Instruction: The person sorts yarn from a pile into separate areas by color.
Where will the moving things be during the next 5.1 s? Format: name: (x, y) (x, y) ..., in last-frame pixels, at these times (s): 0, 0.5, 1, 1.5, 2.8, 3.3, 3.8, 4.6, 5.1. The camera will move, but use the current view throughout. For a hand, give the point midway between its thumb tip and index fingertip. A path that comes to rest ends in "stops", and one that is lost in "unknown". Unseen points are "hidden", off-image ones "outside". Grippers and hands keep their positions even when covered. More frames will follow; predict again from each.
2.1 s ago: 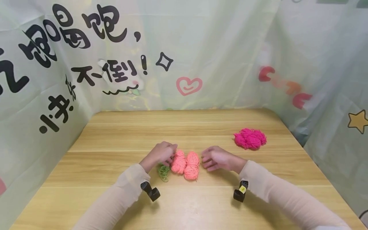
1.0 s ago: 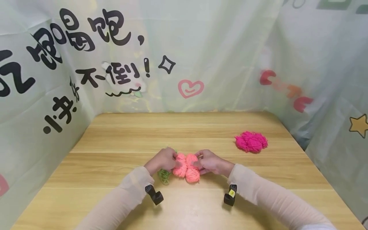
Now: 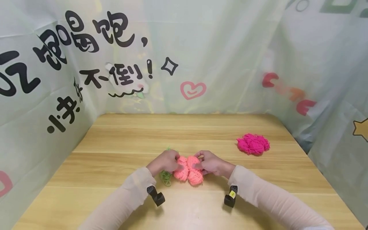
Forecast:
coral pink yarn skein: (194, 171) (197, 169) (198, 166) (198, 165) (200, 156) (201, 153) (202, 151) (203, 148) (205, 147)
right hand: (196, 163) (199, 161) (201, 159) (200, 157) (204, 149) (205, 147) (206, 145) (208, 142) (209, 140)

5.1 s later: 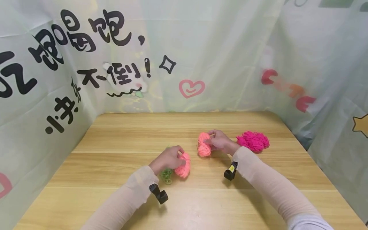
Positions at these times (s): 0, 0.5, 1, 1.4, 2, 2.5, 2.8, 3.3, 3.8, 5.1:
coral pink yarn skein: (183, 165) (186, 160) (189, 156) (191, 152) (192, 148) (195, 145) (196, 143) (197, 142) stops
left hand: (187, 159) (190, 154) (192, 150) (194, 146) (195, 143) (197, 140) (197, 139) (198, 139) (198, 140) (186, 134)
right hand: (209, 138) (209, 138) (211, 137) (211, 137) (211, 137) (211, 137) (211, 137) (212, 136) (212, 136) (209, 128)

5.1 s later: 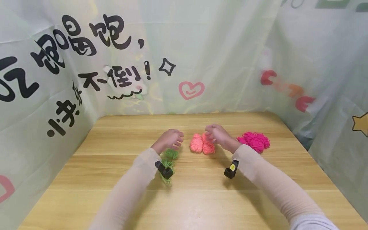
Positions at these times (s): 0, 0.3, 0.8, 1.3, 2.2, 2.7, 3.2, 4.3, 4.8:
loose green yarn bundle: (167, 168) (167, 168) (167, 168) (167, 168) (168, 170) (167, 170) (167, 169) (162, 162) (161, 157)
left hand: (186, 135) (181, 136) (175, 139) (170, 145) (170, 162) (173, 169) (171, 169) (164, 158) (162, 154)
right hand: (209, 129) (205, 132) (196, 139) (189, 145) (180, 147) (175, 149) (174, 154) (180, 156) (179, 155)

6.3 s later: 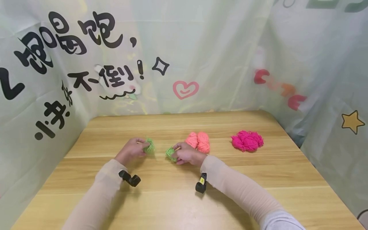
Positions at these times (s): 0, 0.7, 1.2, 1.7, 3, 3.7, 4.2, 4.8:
loose green yarn bundle: (149, 146) (144, 145) (139, 145) stops
small green yarn skein: (171, 155) (171, 155) (169, 153) (167, 151) (159, 145) (149, 145) (147, 144) hidden
left hand: (150, 144) (145, 141) (140, 142) (136, 142) (130, 137) stops
right hand: (174, 154) (174, 154) (172, 153) (170, 150) (161, 144) (153, 144) (150, 145) unknown

